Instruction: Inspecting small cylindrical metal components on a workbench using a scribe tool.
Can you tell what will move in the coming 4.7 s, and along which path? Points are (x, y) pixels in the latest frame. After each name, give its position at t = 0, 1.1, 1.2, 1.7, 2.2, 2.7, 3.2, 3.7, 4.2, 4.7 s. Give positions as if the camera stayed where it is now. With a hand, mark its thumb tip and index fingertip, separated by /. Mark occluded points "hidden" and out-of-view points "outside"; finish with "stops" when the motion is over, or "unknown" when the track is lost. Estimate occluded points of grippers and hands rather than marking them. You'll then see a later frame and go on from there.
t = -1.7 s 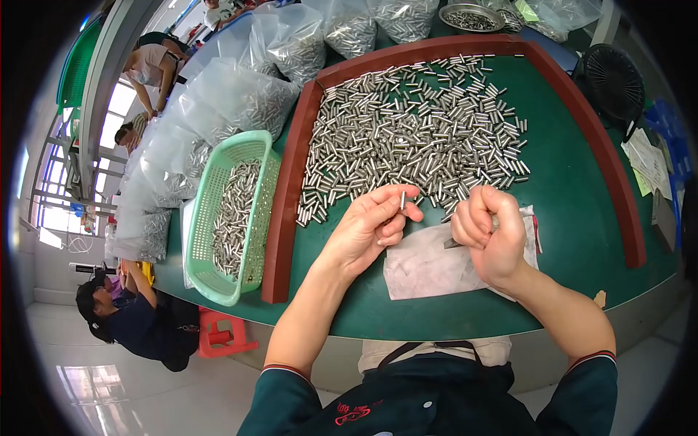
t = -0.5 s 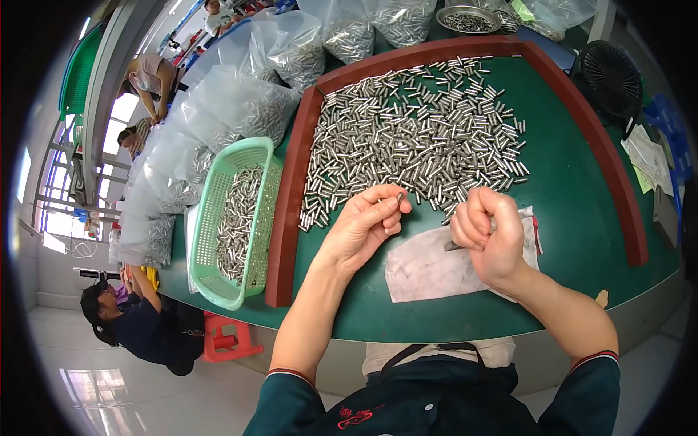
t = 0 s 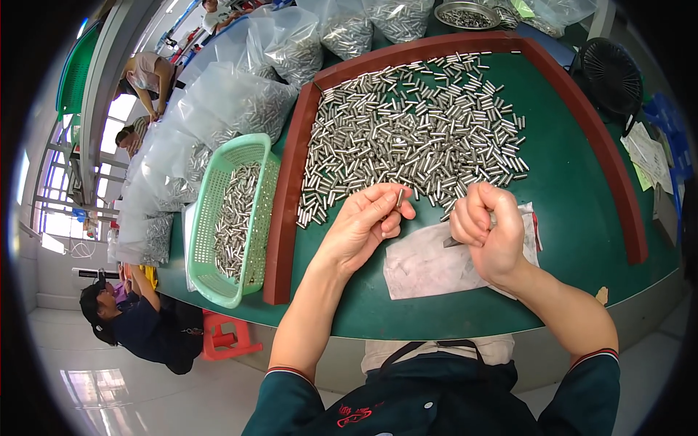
handful of metal pins: hidden (409, 248) (409, 249) (393, 230) (356, 196) hidden hidden hidden hidden (367, 209)
small metal pin: (400, 198) (433, 248) (433, 248) (424, 228) (373, 185) (429, 245) (433, 245) (433, 245) (432, 243) hidden
left hand: (391, 194)/(407, 194) (425, 250)/(412, 248) (424, 251)/(412, 248) (417, 230)/(415, 233) (383, 186)/(382, 189) (418, 250)/(416, 245) (422, 251)/(418, 249) (423, 251)/(418, 248) (420, 247)/(415, 248) (360, 180)/(375, 196)

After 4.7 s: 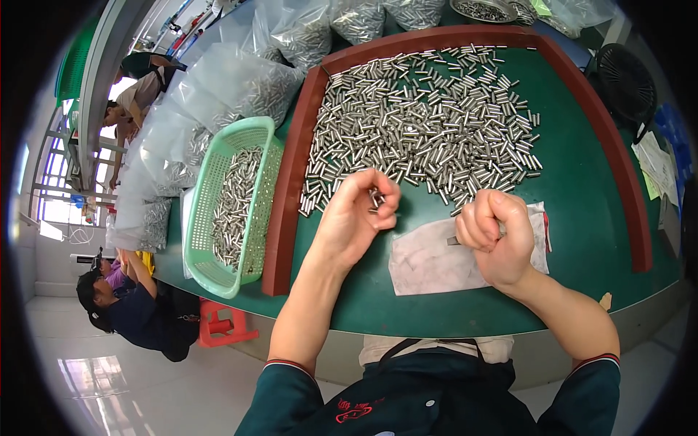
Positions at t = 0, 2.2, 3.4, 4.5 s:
metal scribe tool: (455, 241) hidden (479, 235) (470, 234)
handful of metal pins: (375, 199) (422, 243) (403, 228) hidden
left hand: (369, 169)/(384, 187) (435, 244)/(429, 240) (434, 231)/(427, 232) (413, 190)/(403, 182)

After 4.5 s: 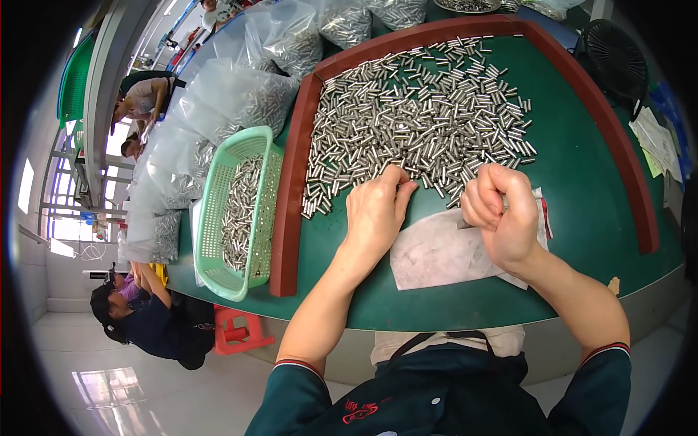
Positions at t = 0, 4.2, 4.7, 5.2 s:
left hand: (410, 187)/(400, 180) (379, 179)/(388, 180) (389, 180)/(394, 177) (392, 180)/(401, 179)

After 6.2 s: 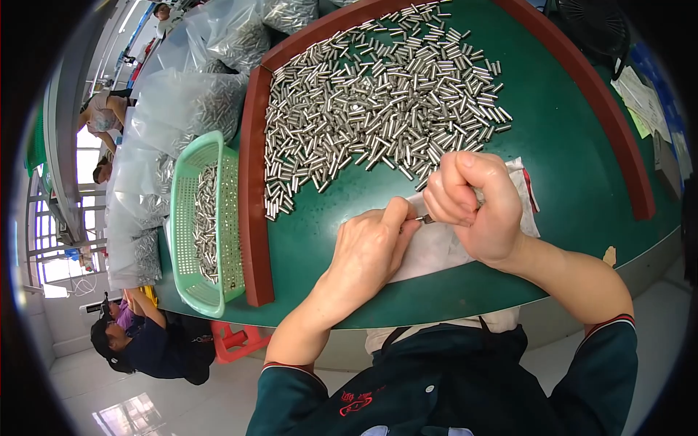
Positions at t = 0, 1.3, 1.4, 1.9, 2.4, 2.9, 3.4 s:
metal scribe tool: hidden (422, 223) (427, 219) (446, 204) (439, 211) stops
handful of metal pins: hidden hidden (402, 227) (377, 220) (346, 201) (340, 204) (335, 208)
small metal pin: (420, 219) (416, 222) (415, 219) (410, 208) hidden hidden hidden
left hand: (407, 225)/(400, 221) (414, 224)/(401, 224) (411, 224)/(399, 224) (404, 212)/(393, 210) (337, 168)/(352, 175) (369, 173)/(360, 167) (351, 171)/(358, 163)

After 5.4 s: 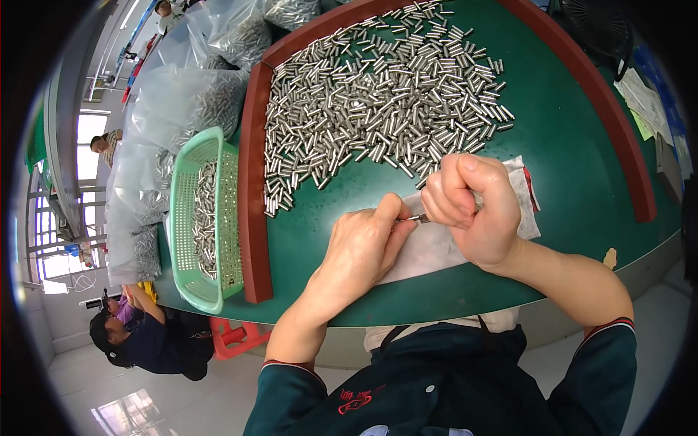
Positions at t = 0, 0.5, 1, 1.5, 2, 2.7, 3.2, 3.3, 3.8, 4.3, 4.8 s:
handful of metal pins: hidden hidden hidden (340, 211) (340, 202) (340, 189) (342, 199) (342, 200) (348, 198) (336, 194) hidden
small metal pin: (413, 219) (414, 219) (413, 214) (360, 175) hidden hidden hidden hidden hidden hidden hidden
left hand: (406, 224)/(396, 219) (406, 226)/(393, 224) (406, 220)/(394, 220) (351, 171)/(366, 166) (327, 153)/(343, 177) (344, 163)/(346, 164) (353, 170)/(365, 165) (353, 170)/(366, 165) (351, 166)/(368, 171) (330, 154)/(351, 179) (376, 161)/(367, 159)

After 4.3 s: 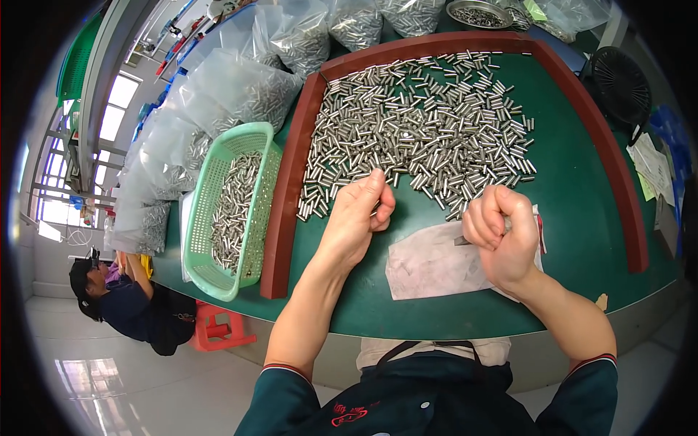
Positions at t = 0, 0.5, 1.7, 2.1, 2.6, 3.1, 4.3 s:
handful of metal pins: (375, 210) hidden (396, 225) (413, 250) (413, 253) (416, 253) hidden
small metal pin: hidden hidden (437, 224) (436, 245) (440, 247) (441, 245) hidden
left hand: (377, 174)/(390, 200) (412, 189)/(404, 186) (424, 225)/(418, 227) (429, 249)/(428, 241) (427, 251)/(423, 247) (433, 249)/(425, 249) (312, 179)/(315, 175)
right hand: (495, 191)/(500, 232) (492, 188)/(497, 229) (491, 190)/(498, 228) (495, 196)/(498, 237) (489, 199)/(496, 239) (476, 212)/(481, 249) (500, 186)/(506, 228)

